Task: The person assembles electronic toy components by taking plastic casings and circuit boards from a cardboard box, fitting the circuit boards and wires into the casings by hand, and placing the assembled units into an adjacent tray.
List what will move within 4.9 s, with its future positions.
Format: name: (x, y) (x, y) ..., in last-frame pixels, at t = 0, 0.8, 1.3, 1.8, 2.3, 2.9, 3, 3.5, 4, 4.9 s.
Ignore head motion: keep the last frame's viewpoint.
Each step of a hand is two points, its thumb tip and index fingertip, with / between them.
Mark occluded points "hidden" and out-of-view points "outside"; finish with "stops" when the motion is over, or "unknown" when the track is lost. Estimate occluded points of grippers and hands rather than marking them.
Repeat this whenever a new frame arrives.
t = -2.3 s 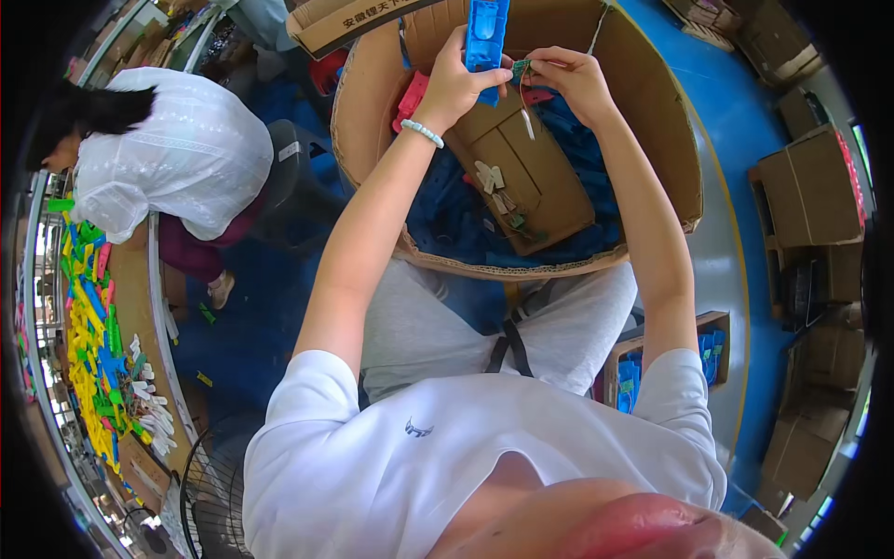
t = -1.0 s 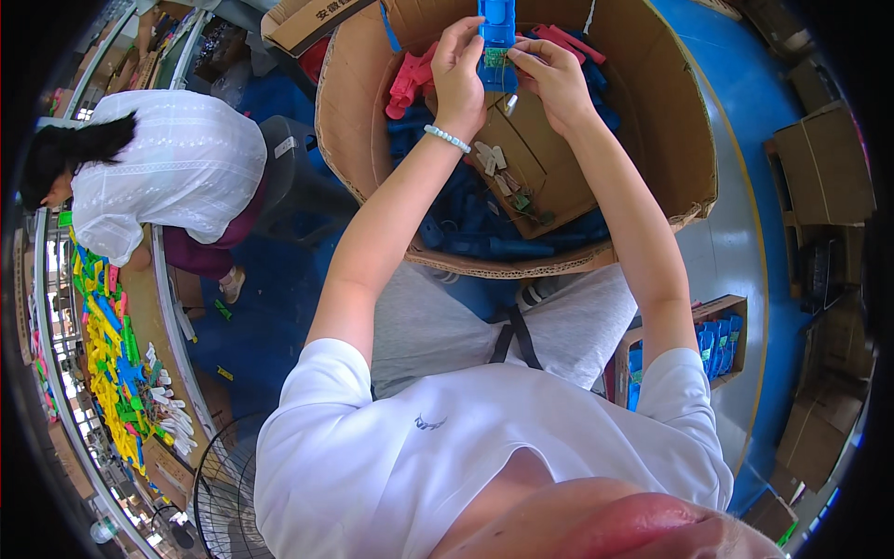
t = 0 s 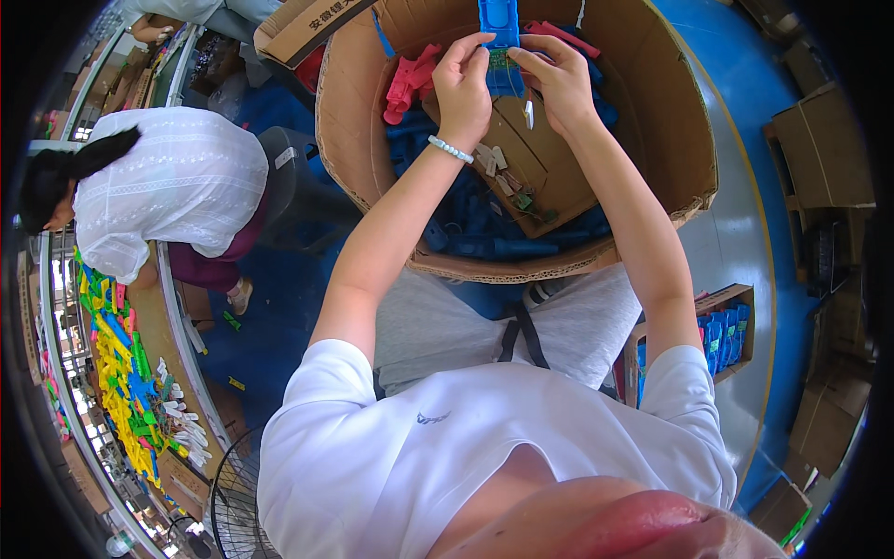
blue plastic casing: (500, 43) (490, 45) (496, 51) (461, 27) (489, 59) (527, 82) (524, 85) (520, 75) (520, 70) (519, 61)
green circuit board with wired battery: (499, 60) (489, 60) (494, 63) (468, 39) (489, 81) (522, 106) (519, 105) (516, 96) (516, 96) (509, 91)
left hand: (486, 49)/(492, 35) (478, 46)/(480, 30) (480, 49)/(487, 35) (447, 34)/(440, 16) (482, 52)/(493, 42) (525, 74)/(538, 74) (520, 73)/(537, 76) (505, 58)/(531, 62) (512, 61)/(526, 67) (512, 66)/(503, 55)
right hand: (512, 51)/(512, 40) (501, 55)/(503, 38) (510, 55)/(506, 43) (496, 98)/(498, 90) (549, 42)/(551, 25) (558, 42)/(551, 27) (549, 37)/(544, 24) (558, 32)/(541, 19) (535, 47)/(528, 29) (521, 48)/(520, 33)

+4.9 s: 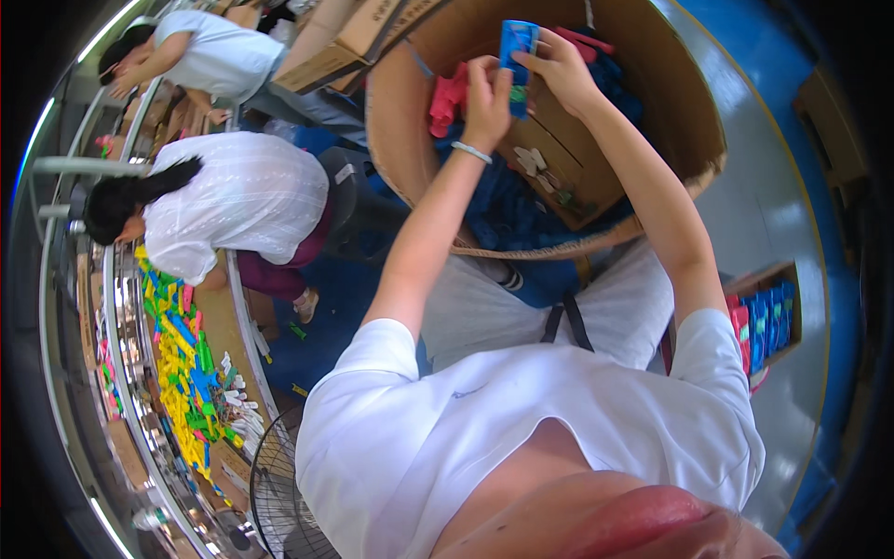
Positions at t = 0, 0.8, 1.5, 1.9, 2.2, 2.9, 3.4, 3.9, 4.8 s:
blue plastic casing: (518, 64) (618, 294) (771, 311) stops
green circuit board with wired battery: (517, 92) (607, 292) (773, 306) stops
green circuit board with wired battery: hidden hidden hidden hidden hidden (539, 181) (589, 125) (583, 137) (553, 164)
left hand: (507, 69)/(500, 61) (646, 271)/(648, 280) (448, 119)/(463, 108) (518, 154)/(519, 148) (530, 169)/(526, 159) (530, 174)/(529, 170) (561, 67)/(570, 74) (533, 97)/(541, 99) (540, 166)/(541, 153)
right hand: (512, 52)/(509, 39) (659, 311)/(672, 289) (768, 335)/(777, 322) (787, 340)/(793, 336) (783, 338)/(786, 333) (753, 264)/(753, 255) (602, 161)/(606, 136) (597, 144)/(588, 123) (564, 148)/(551, 141)

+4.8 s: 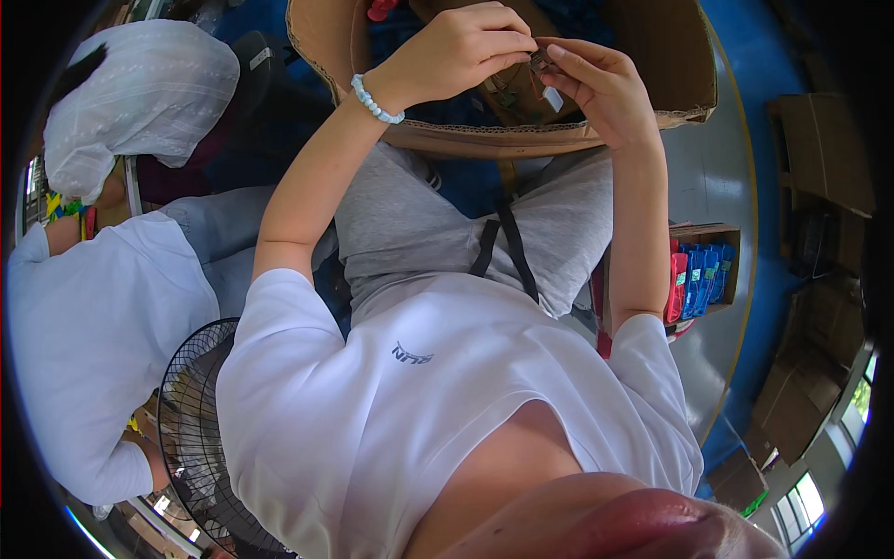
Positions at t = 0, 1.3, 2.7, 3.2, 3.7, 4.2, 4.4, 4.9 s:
green circuit board with wired battery: (542, 60) hidden outside outside outside outside outside outside
left hand: (530, 57)/(536, 44) (404, 100)/(414, 109) outside outside outside outside outside outside
right hand: (559, 48)/(541, 38) outside outside outside outside outside outside outside

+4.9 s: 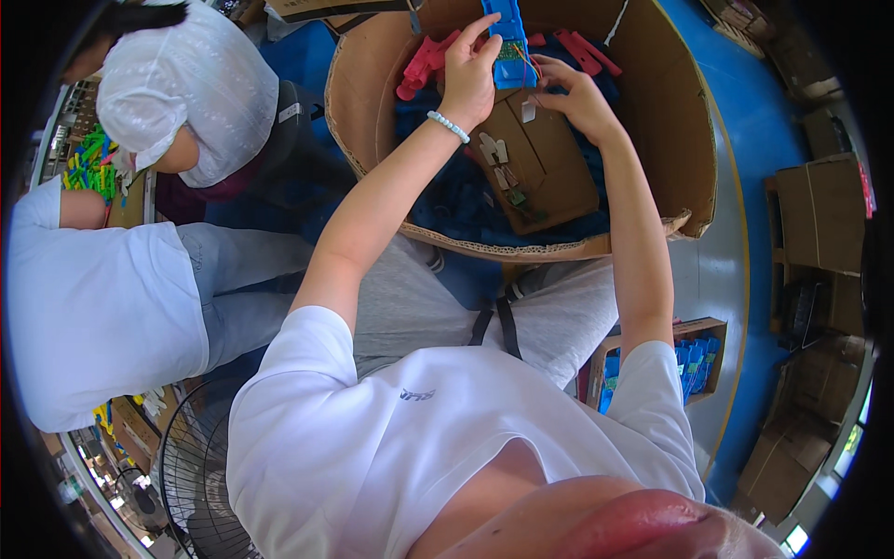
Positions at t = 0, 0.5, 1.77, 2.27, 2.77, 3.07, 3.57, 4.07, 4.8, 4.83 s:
blue plastic casing: (508, 39) (491, 55) (548, 87) (565, 85) (651, 166) (618, 283) (709, 372) (690, 383) (694, 367) (694, 367)
green circuit board with wired battery: (511, 52) (495, 67) (535, 107) (547, 109) (613, 180) (606, 270) (713, 365) (691, 379) (693, 366) (693, 366)
left hand: (498, 36)/(500, 17) (491, 50)/(490, 31) (534, 62)/(553, 94) (550, 82)/(545, 79) (662, 149)/(662, 160) (660, 284)/(654, 275) (680, 151)/(681, 150) (484, 121)/(488, 113) (503, 203)/(523, 198) (504, 202)/(526, 195)
right hand: (531, 99)/(526, 67) (567, 64)/(566, 54) (561, 70)/(552, 62) (563, 76)/(565, 64) (658, 198)/(687, 153) (638, 329)/(661, 317) (695, 394)/(706, 396) (695, 400)/(703, 394) (710, 373)/(719, 366) (714, 369)/(723, 363)

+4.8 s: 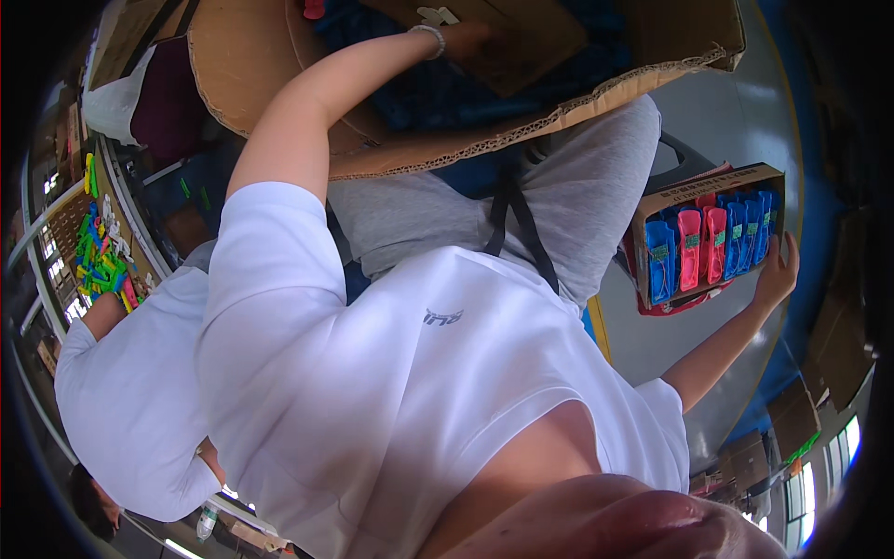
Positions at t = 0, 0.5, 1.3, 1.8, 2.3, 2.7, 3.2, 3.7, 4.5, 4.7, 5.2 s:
green circuit board with wired battery: (492, 46) outside outside hidden hidden hidden outside outside outside outside outside
left hand: (479, 61)/(503, 44) outside outside outside outside outside unknown
right hand: (776, 236)/(785, 229) (721, 55)/(723, 32) outside unknown

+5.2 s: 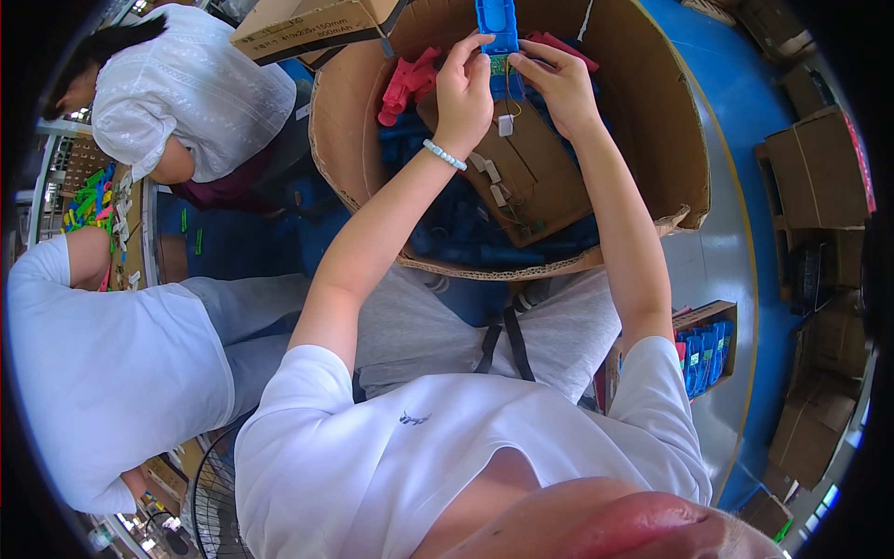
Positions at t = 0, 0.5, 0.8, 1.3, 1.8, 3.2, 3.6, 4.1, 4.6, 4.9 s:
blue plastic casing: (499, 46) (503, 51) (484, 42) (462, 34) (522, 82) (534, 84) (532, 62) (552, 82) (689, 285) (728, 346)
green circuit board with wired battery: (499, 64) (502, 68) (484, 48) (470, 44) (518, 100) (523, 105) (520, 94) (533, 111) (690, 274) (732, 341)
left hand: (486, 55)/(492, 38) (486, 57)/(494, 42) (458, 36)/(461, 23) (459, 34)/(442, 13) (518, 67)/(534, 70) (523, 66)/(545, 79) (518, 62)/(512, 52) (538, 78)/(535, 69) (629, 170)/(628, 175) (555, 145)/(558, 145)
right hand: (513, 58)/(513, 43) (515, 60)/(513, 49) (518, 62)/(513, 43) (492, 115)/(489, 111) (564, 41)/(564, 33) (545, 52)/(543, 44) (539, 59)/(529, 42) (575, 76)/(602, 26) (682, 318)/(713, 311) (718, 368)/(735, 365)

